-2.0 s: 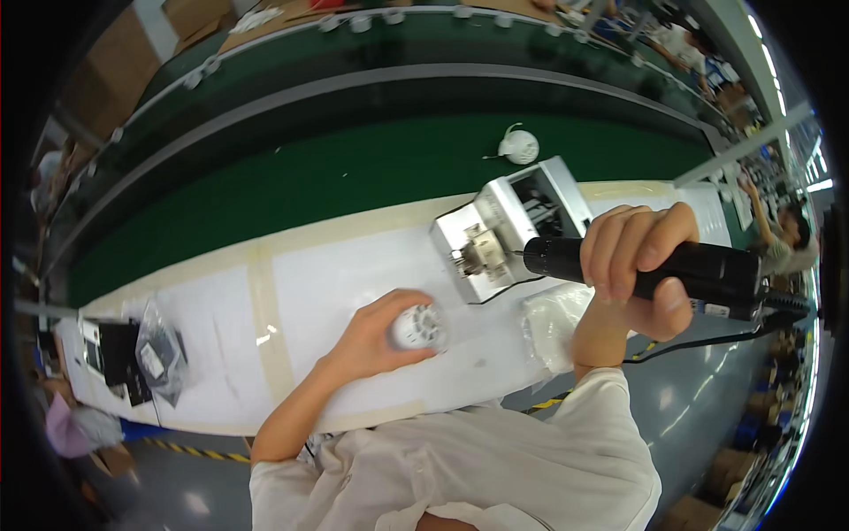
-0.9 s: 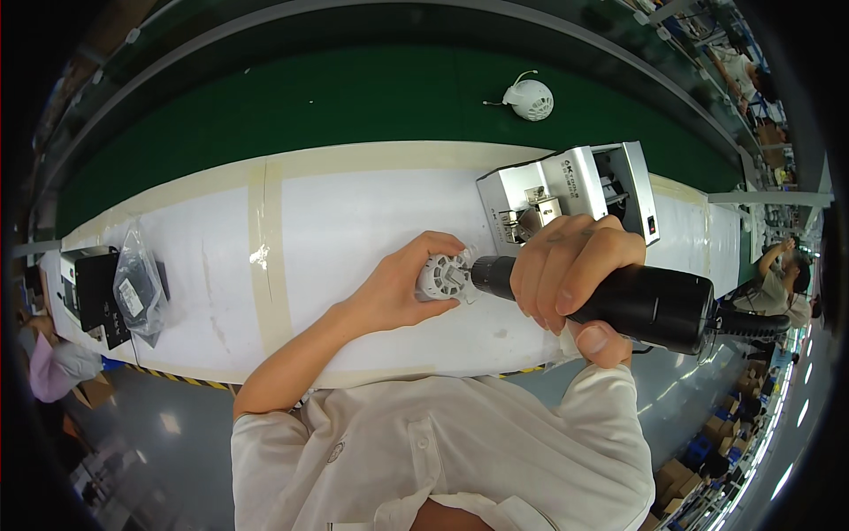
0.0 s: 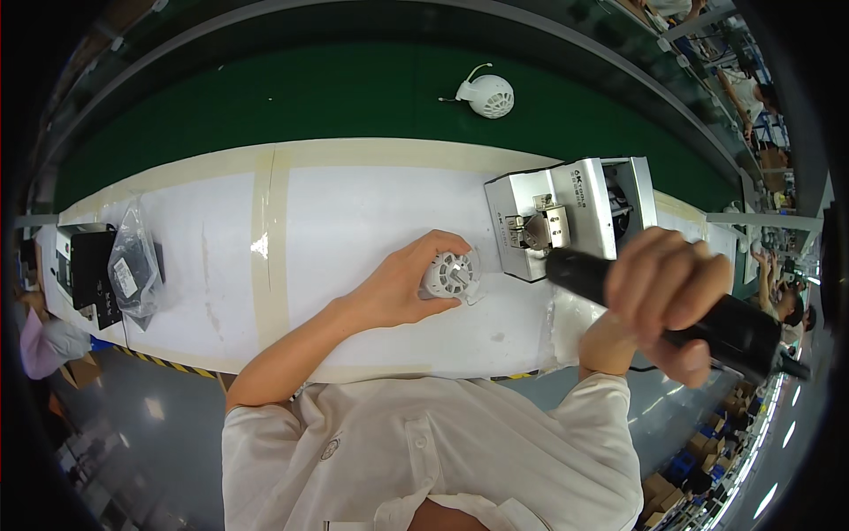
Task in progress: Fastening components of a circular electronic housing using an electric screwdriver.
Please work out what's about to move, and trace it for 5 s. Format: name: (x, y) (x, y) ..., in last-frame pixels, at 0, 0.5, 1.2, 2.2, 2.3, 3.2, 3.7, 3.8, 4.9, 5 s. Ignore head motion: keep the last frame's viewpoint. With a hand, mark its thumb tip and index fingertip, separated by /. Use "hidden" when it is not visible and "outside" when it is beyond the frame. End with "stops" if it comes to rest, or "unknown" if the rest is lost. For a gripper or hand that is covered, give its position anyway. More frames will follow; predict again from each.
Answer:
black electric screwdriver: (663, 305) (642, 243) (587, 297) (662, 289) (670, 296) (643, 244) (621, 277) (613, 280) (658, 291) (660, 283)
round white plastic housing: (490, 96) (490, 96) (490, 96) (490, 96) (490, 96) (458, 282) (452, 276) (450, 271) stops
left hand: (448, 304)/(462, 253) (449, 294)/(463, 263) (452, 293)/(465, 264) (260, 297)/(266, 277) (288, 196)/(301, 153) (455, 309)/(472, 263) (428, 300)/(461, 263) (424, 296)/(459, 256) (432, 295)/(457, 259) (433, 294)/(454, 261)
right hand: (663, 367)/(675, 327) (616, 257)/(621, 223) (577, 357)/(575, 322) (712, 344)/(715, 304) (718, 351)/(721, 311) (626, 261)/(625, 229) (624, 330)/(624, 286) (612, 330)/(610, 290) (664, 357)/(669, 319) (660, 332)/(669, 293)

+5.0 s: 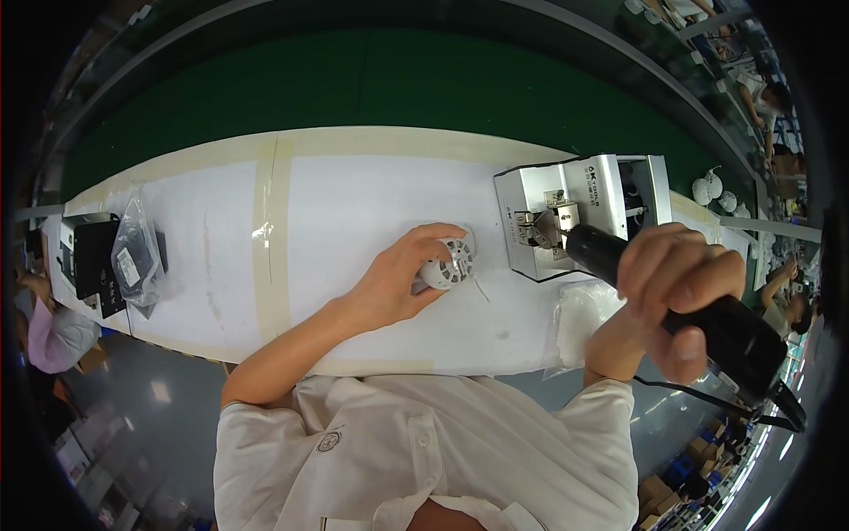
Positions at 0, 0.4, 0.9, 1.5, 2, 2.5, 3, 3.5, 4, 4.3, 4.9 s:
black electric screwdriver: (677, 299) (644, 293) (608, 289) (593, 294) (697, 284) (751, 342) (748, 358) (745, 349) (677, 263) (642, 303) (607, 280)
round white plastic housing: (447, 262) (450, 265) (448, 262) (442, 267) (243, 400) hidden hidden hidden hidden hidden hidden
round white plastic housing: (702, 191) (702, 191) (702, 191) (702, 191) (702, 191) (702, 191) (666, 159) (626, 71) (450, 270) (437, 265) (438, 261)
left hand: (437, 287)/(459, 254) (436, 280)/(465, 258) (434, 279)/(464, 255) (433, 286)/(459, 256) (224, 393)/(237, 364) (489, 103)/(496, 93) (650, 158)/(651, 142) (574, 93)/(583, 56) (445, 288)/(471, 247) (435, 297)/(455, 252) (438, 295)/(449, 250)
right hand: (670, 355)/(685, 311) (651, 327)/(653, 282) (603, 348)/(604, 309) (582, 349)/(585, 312) (760, 351)/(768, 315) (771, 422)/(785, 396) (771, 436)/(779, 420) (766, 418)/(784, 389) (637, 276)/(645, 247) (650, 373)/(653, 325) (603, 340)/(609, 299)

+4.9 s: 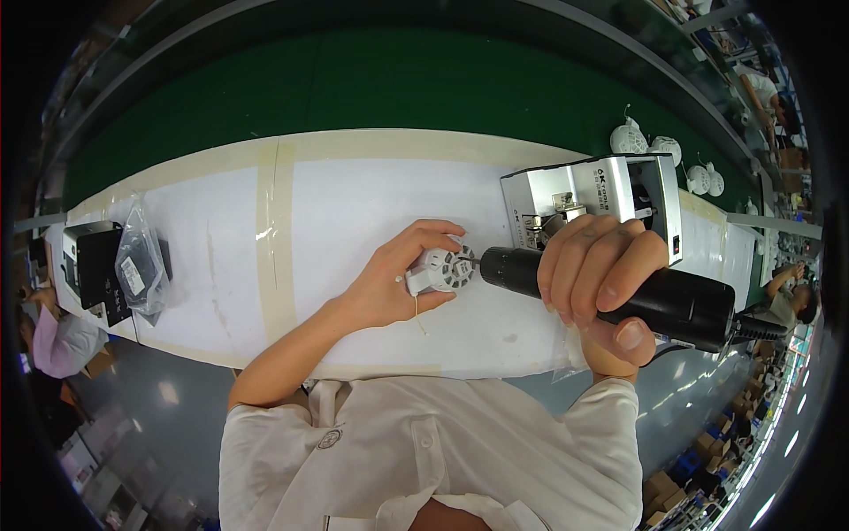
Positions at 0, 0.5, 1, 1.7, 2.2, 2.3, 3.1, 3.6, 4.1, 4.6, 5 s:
black electric screwdriver: (614, 292) (620, 298) (671, 278) (614, 309) (662, 321) (705, 336) (682, 319) (669, 324) (637, 315) (636, 315) (680, 321)
round white plastic housing: (448, 267) (448, 270) (450, 262) (448, 261) (345, 346) (288, 404) hidden hidden hidden hidden hidden
round white plastic housing: (627, 142) (627, 142) (627, 142) (627, 142) (627, 142) (627, 142) (461, 118) (442, 253) (461, 274) (469, 273) (460, 272)
left hand: (446, 296)/(457, 252) (448, 297)/(465, 244) (449, 295)/(463, 241) (447, 292)/(457, 237) (332, 374)/(378, 338) (264, 413)/(319, 388) (472, 136)/(461, 88) (439, 283)/(461, 199) (464, 303)/(472, 253) (472, 305)/(481, 253) (464, 301)/(473, 251)
right hand: (609, 349)/(616, 311) (618, 356)/(618, 314) (657, 312)/(663, 272) (601, 362)/(609, 330) (691, 380)/(698, 340) (745, 403)/(758, 361) (650, 357)/(660, 312) (681, 370)/(688, 325) (615, 371)/(629, 334) (606, 373)/(616, 339) (651, 381)/(667, 339)

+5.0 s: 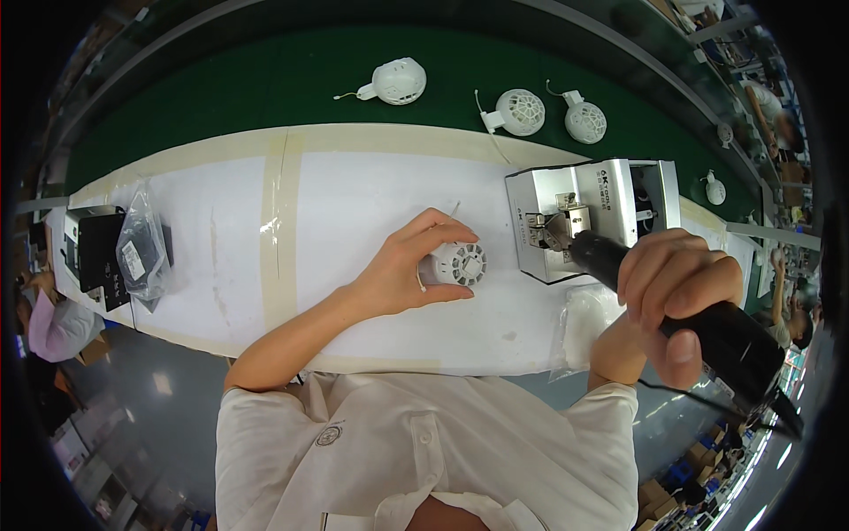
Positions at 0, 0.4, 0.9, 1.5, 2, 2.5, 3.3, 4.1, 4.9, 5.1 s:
black electric screwdriver: (678, 308) (654, 297) (637, 319) (629, 331) (699, 309) (669, 284) (616, 301) (670, 303) (663, 300) (652, 266)
round white plastic housing: (460, 263) (462, 265) (477, 265) (446, 293) hidden hidden hidden hidden hidden hidden
round white plastic housing: (520, 113) (520, 113) (520, 113) (520, 113) (362, 99) (467, 276) (460, 266) (466, 265) (464, 255) (464, 254)
left hand: (464, 295)/(474, 245) (466, 295)/(475, 243) (478, 294)/(488, 245) (436, 321)/(454, 283) (372, 121)/(376, 70) (452, 292)/(484, 241) (459, 294)/(475, 247) (463, 295)/(483, 251) (464, 282)/(474, 238) unknown
right hand: (648, 369)/(664, 326) (655, 327)/(662, 287) (625, 384)/(626, 352) (630, 394)/(632, 363) (725, 375)/(735, 331) (631, 299)/(647, 269) (605, 371)/(610, 331) (658, 354)/(671, 315) (648, 350)/(669, 313) (638, 304)/(647, 272)

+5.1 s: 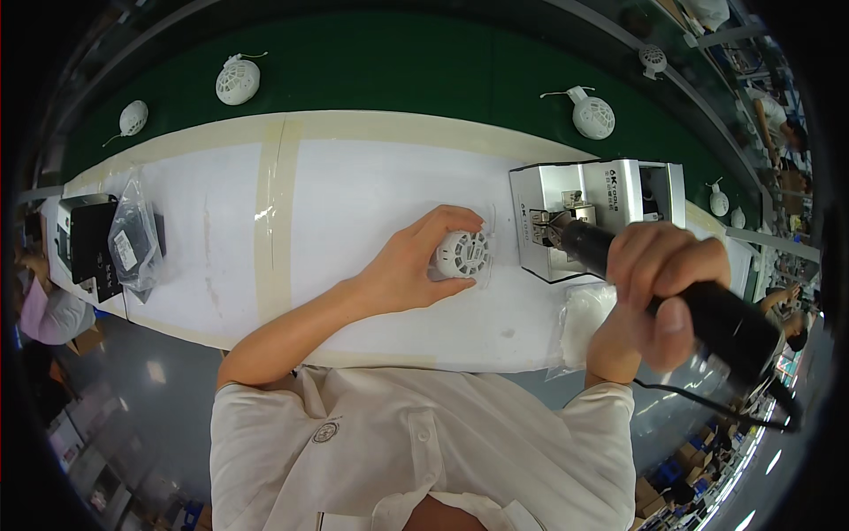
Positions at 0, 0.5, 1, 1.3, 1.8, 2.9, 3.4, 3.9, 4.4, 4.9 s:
black electric screwdriver: (670, 292) (628, 317) (613, 315) (616, 313) (610, 311) (676, 303) (693, 296) (675, 270) (632, 288) (626, 286)
round white plastic housing: (462, 256) (463, 253) (464, 250) (465, 247) (465, 241) (263, 378) hidden hidden hidden hidden
round white plastic housing: (593, 117) (593, 117) (593, 117) (593, 117) (593, 117) (593, 117) (381, 53) (464, 223) (464, 242) (465, 241)
right hand: (649, 333)/(664, 298) (619, 389)/(628, 353) (601, 384)/(606, 344) (594, 375)/(598, 338) (592, 376)/(596, 334) (702, 377)/(715, 338) (705, 354)/(719, 314) (661, 294)/(669, 260) (633, 343)/(641, 304) (624, 343)/(633, 304)

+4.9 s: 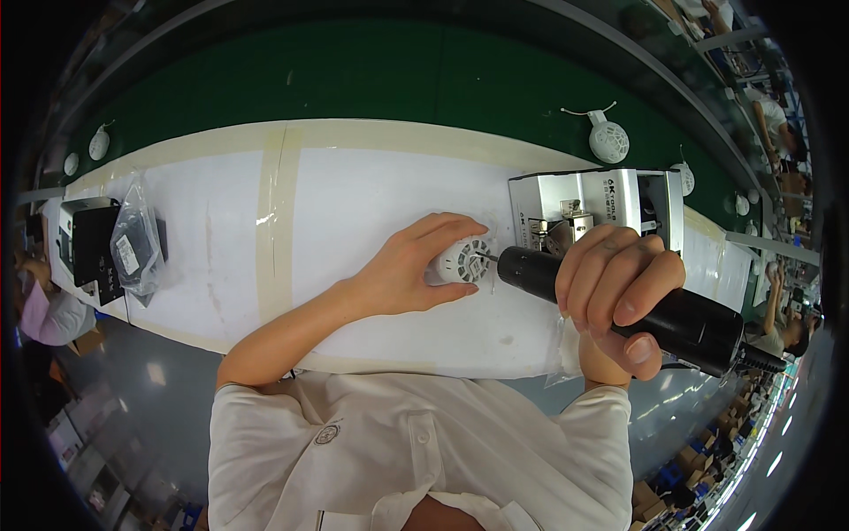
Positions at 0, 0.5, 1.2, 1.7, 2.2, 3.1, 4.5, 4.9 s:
black electric screwdriver: (624, 301) (620, 298) (679, 276) (621, 311) (613, 315) (722, 336) (619, 313) (689, 343)
round white plastic housing: (609, 142) (609, 142) (609, 142) (609, 142) (609, 142) (432, 95) (459, 263) (459, 264)
left hand: (466, 288)/(485, 233) (461, 291)/(482, 235) (460, 280)/(461, 261) (460, 281)/(465, 256) (457, 281)/(461, 251) (415, 112)/(447, 78) (458, 294)/(473, 239) (460, 294)/(473, 239)
right hand: (622, 360)/(631, 320) (613, 358)/(620, 319) (680, 322)/(683, 280) (614, 374)/(623, 329) (597, 374)/(604, 336) (738, 389)/(752, 344) (605, 384)/(614, 332) (672, 393)/(699, 349)

